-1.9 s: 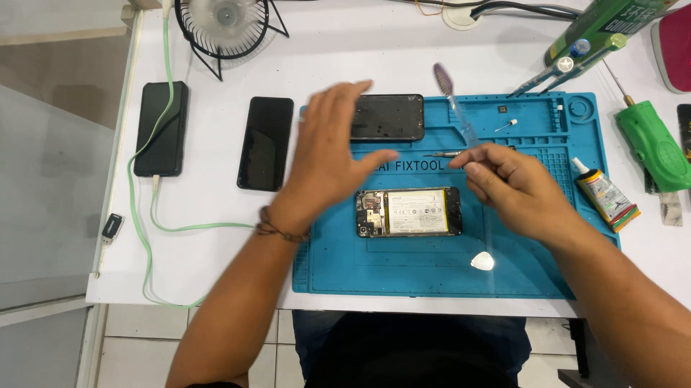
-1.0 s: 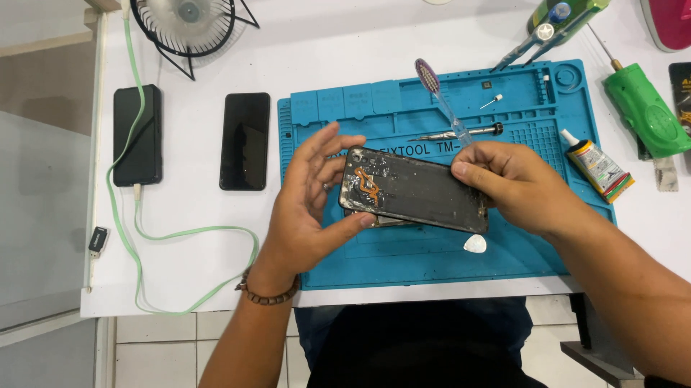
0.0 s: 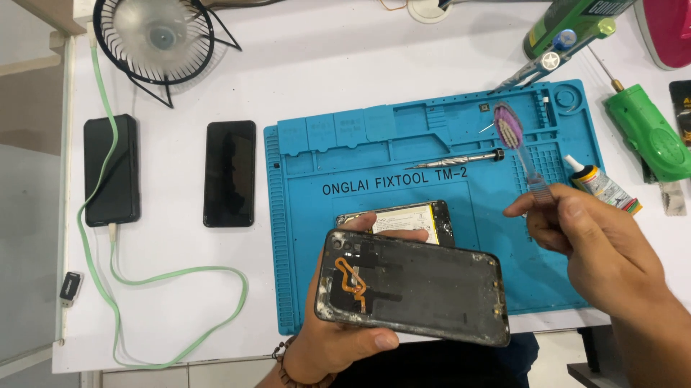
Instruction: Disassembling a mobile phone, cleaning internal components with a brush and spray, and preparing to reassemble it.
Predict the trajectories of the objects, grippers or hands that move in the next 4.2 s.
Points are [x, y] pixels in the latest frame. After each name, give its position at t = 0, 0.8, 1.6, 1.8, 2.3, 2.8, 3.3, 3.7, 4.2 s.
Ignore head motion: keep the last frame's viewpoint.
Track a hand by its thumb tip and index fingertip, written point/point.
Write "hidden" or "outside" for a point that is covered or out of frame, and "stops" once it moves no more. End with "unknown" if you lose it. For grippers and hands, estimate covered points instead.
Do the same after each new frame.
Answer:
black phone back cover with orange flex cable: [411, 288] [418, 279] [380, 269] [401, 270] [355, 258] [347, 231] stops
clear toothbrush with purple head: [530, 176] [445, 243] [475, 236] [464, 238] [474, 217] [419, 213] [421, 220] [432, 229] [440, 226]
left hand: [389, 331]/[372, 216] [404, 318]/[373, 222] [365, 317]/[328, 219] [382, 319]/[343, 222] [361, 298]/[303, 223] [368, 259]/[309, 215] [368, 260]/[310, 218] stops
right hand: [564, 201]/[514, 207] [486, 254]/[479, 242] [511, 250]/[509, 241] [503, 250]/[499, 240] [504, 231]/[502, 226] [448, 229]/[441, 222] [451, 239]/[444, 232] [471, 252]/[457, 242] [472, 245]/[461, 233]

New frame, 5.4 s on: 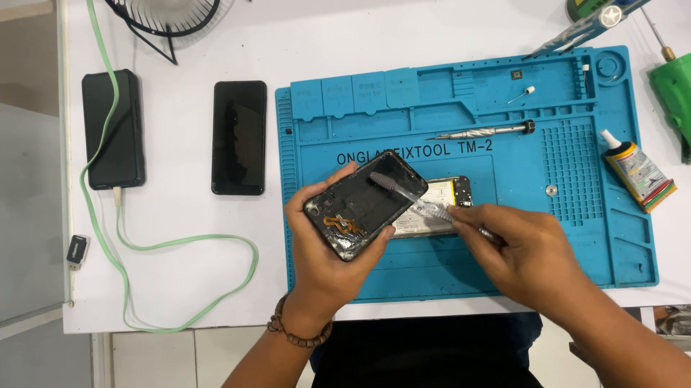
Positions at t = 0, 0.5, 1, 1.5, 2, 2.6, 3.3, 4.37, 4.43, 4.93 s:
black phone back cover with orange flex cable: [365, 205] [366, 203] [370, 208] [371, 209] [400, 237] [419, 240] [341, 211] [343, 200] stops
clear toothbrush with purple head: [432, 209] [449, 205] [468, 215] [472, 226] [456, 172] [492, 126] [519, 154] [514, 187] stops
green spray can: [586, 9] [586, 9] [586, 9] [586, 9] [586, 9] [586, 9] [586, 9] [586, 9] [586, 9] outside
left hand: [389, 233]/[331, 187] [392, 234]/[332, 186] [395, 235]/[335, 185] [397, 238]/[338, 191] [446, 290]/[367, 275] [367, 358]/[342, 223] [273, 185]/[314, 136] [293, 194]/[294, 135] [295, 195]/[295, 136] [300, 197]/[296, 136]
right hand: [462, 221]/[455, 208] [485, 238]/[477, 219] [498, 240]/[488, 223] [520, 241]/[504, 232] [462, 212]/[454, 224] [447, 200]/[479, 198] [527, 182]/[522, 182] outside outside outside

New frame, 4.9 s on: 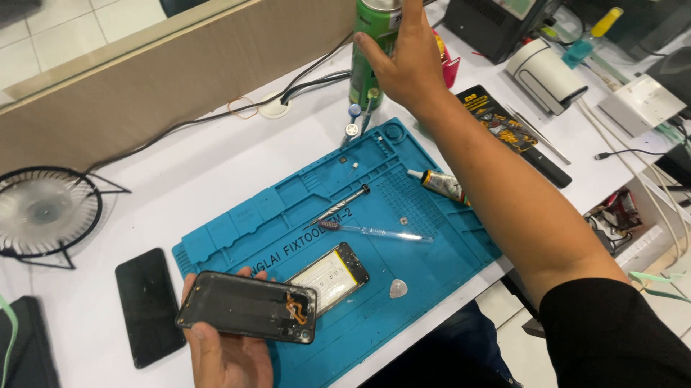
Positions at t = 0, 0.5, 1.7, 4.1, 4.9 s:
black phone back cover with orange flex cable: [247, 307] [252, 305] [252, 314] [255, 300] [262, 296]
clear toothbrush with purple head: [377, 232] [377, 232] [377, 232] [377, 232] [337, 260]
green spray can: [373, 52] [437, 102] [416, 239] [254, 163] [254, 163]
left hand: [198, 325]/[192, 276] [198, 317]/[204, 268] [198, 321]/[206, 273] [222, 308]/[202, 277] [247, 298]/[209, 277]
right hand: [362, 36]/outside [464, 69]/[481, 0] [354, 252]/[329, 213] unknown

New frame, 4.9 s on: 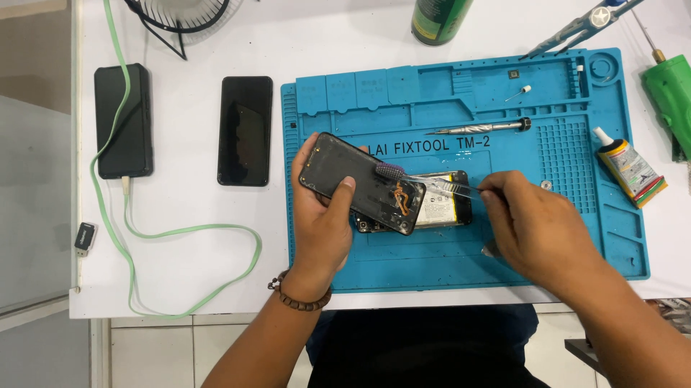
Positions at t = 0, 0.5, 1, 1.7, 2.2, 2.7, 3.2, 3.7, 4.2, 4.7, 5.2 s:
black phone back cover with orange flex cable: [362, 183] [380, 190] [366, 190] [354, 192] [379, 219] [390, 222] [385, 220] [385, 222] [383, 219] [383, 219] [317, 207]
clear toothbrush with purple head: [445, 186] [429, 182] [439, 193] [449, 202] [446, 203] [449, 203] [471, 218] [444, 204] [507, 244] [482, 208] [495, 187]
left hand: [348, 178]/[317, 136] [364, 184]/[333, 133] [357, 190]/[316, 137] [341, 192]/[297, 143] [406, 247]/[356, 188] [416, 249]/[371, 204] [413, 248]/[366, 204] [411, 247]/[365, 203] [411, 246]/[364, 200] [409, 244]/[362, 199] [338, 226]/[283, 188]
right hand: [490, 199]/[488, 187] [465, 200]/[485, 215] [472, 207]/[487, 224] [484, 216]/[497, 230] [482, 220]/[501, 237] [481, 226]/[502, 244] [496, 238]/[509, 249] [476, 227]/[500, 244] [543, 262]/[558, 277] [520, 225]/[540, 244] [519, 194]/[540, 217]

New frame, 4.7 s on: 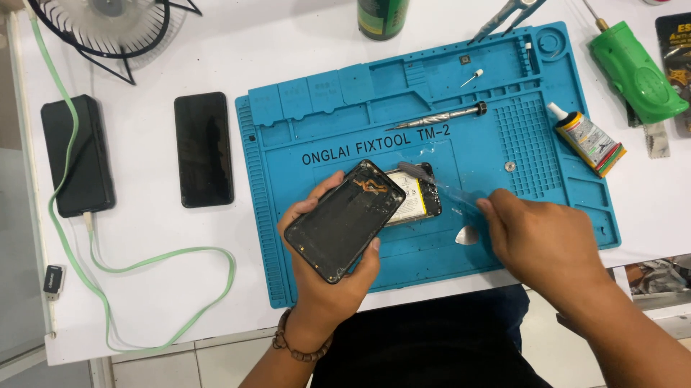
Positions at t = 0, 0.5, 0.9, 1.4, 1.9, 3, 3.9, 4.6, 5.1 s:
black phone back cover with orange flex cable: [344, 221] [276, 217] [269, 216] [269, 213] [268, 215] [288, 214] [293, 217] [360, 231] [302, 241]
clear toothbrush with purple head: [455, 194] [458, 174] [398, 188] [378, 201] [368, 216] [388, 238] [520, 172] [508, 233] [508, 233]
opened phone body with exposed battery: [408, 197] [408, 197] [408, 197] [408, 197] [408, 197] [408, 197] [408, 197] [408, 197] [365, 217]
left hand: [375, 242]/[319, 203] [301, 234]/[237, 203] [294, 233]/[228, 203] [290, 229]/[224, 202] [288, 230]/[223, 204] [311, 233]/[250, 198] [315, 238]/[255, 199] [392, 340]/[312, 260] [282, 225]/[250, 195]
right hand: [492, 207]/[514, 223] [485, 176]/[510, 196] [439, 183]/[465, 198] [416, 192]/[439, 201] [405, 204]/[435, 215] [431, 231]/[464, 241] [559, 174]/[569, 183] [400, 212]/[397, 225] [403, 218]/[387, 157]

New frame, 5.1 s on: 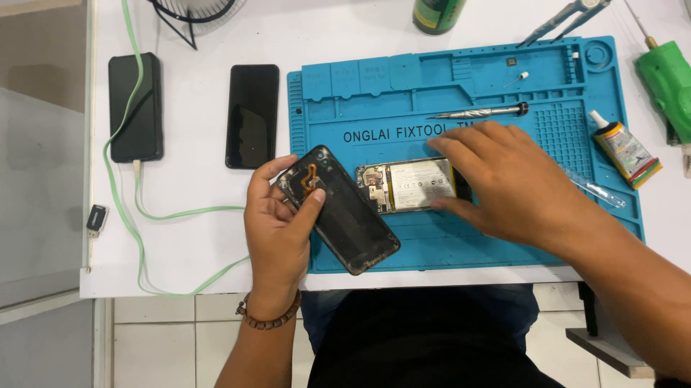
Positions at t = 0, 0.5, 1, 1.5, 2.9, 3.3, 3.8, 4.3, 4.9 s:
black phone back cover with orange flex cable: [338, 210] [331, 208] [372, 185] [384, 175] [394, 200] [391, 180] [393, 179] [393, 183] [398, 184]
opened phone body with exposed battery: [410, 185] [414, 196] [455, 90] [426, 138] [403, 173] [418, 159] [432, 152] [402, 176] [401, 179]
left hand: [322, 192]/[295, 161] [304, 198]/[273, 181] [334, 181]/[321, 158] [325, 183]/[333, 158] [330, 187]/[348, 152] [335, 189]/[348, 153] [336, 190]/[345, 156] [313, 188]/[346, 152] [322, 193]/[350, 155]
right hand: [435, 203]/[428, 142] [439, 218]/[441, 182] [481, 123]/[446, 89] [444, 181]/[450, 147] [416, 217]/[401, 145] [449, 189]/[414, 148] [469, 164]/[421, 177] [420, 216]/[406, 141] [424, 196]/[402, 148]

